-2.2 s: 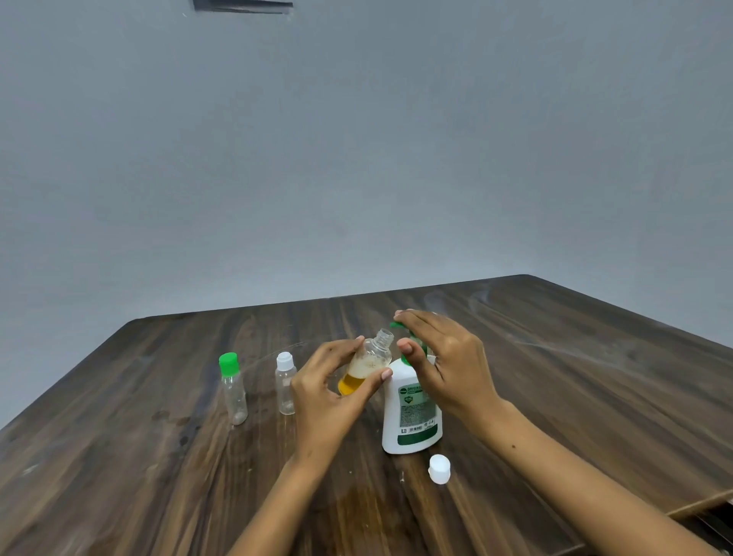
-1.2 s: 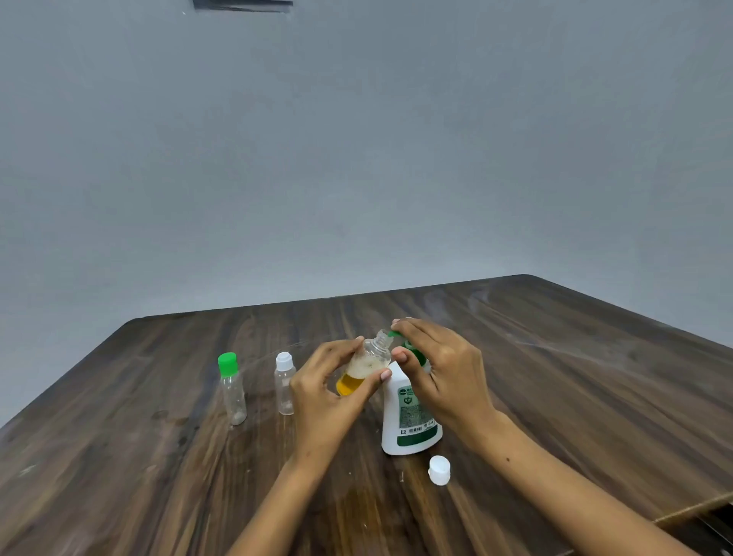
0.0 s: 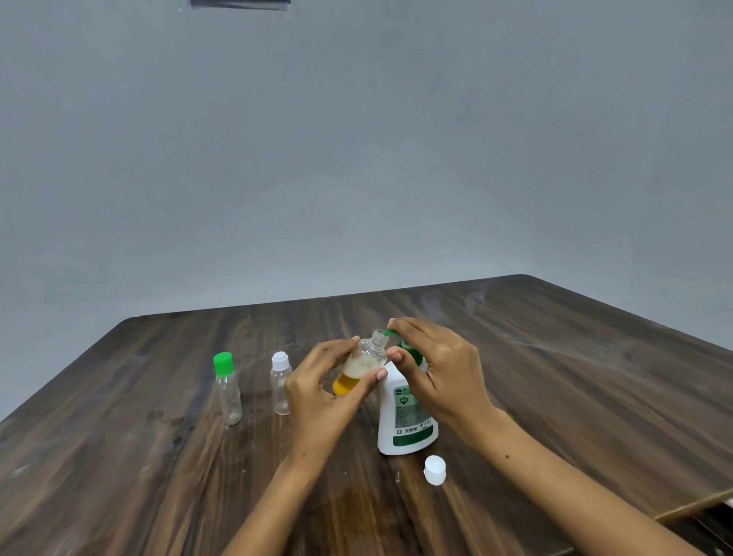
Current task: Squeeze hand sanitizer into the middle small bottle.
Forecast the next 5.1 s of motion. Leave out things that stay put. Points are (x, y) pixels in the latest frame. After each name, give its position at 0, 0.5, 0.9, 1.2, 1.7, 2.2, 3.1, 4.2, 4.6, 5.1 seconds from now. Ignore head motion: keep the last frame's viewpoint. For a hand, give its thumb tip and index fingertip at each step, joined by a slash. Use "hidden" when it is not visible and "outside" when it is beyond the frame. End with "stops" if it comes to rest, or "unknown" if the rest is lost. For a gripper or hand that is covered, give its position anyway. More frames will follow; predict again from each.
right hand: (393, 337)/(393, 323) (393, 332)/(391, 317) (395, 332)/(393, 313) (393, 335)/(391, 318) (392, 333)/(390, 317) (383, 351)/(390, 323) (389, 339)/(391, 320) (392, 332)/(388, 318) (391, 331)/(387, 318) (390, 338)/(388, 321)

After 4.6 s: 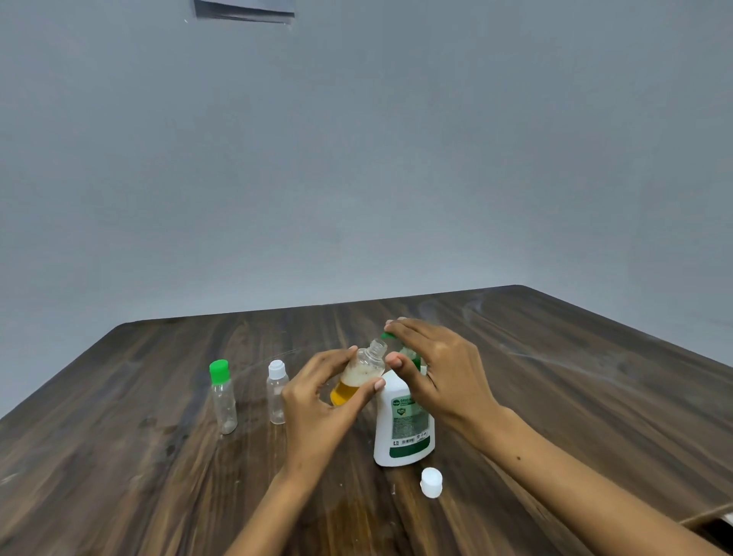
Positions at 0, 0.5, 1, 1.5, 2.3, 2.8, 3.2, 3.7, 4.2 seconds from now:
right hand: (389, 341)/(385, 328) (388, 348)/(386, 331) (385, 351)/(385, 335) (391, 344)/(386, 329) (387, 348)/(388, 327) (384, 351)/(386, 334) (384, 358)/(386, 332) (388, 353)/(387, 331) (385, 352)/(387, 331)

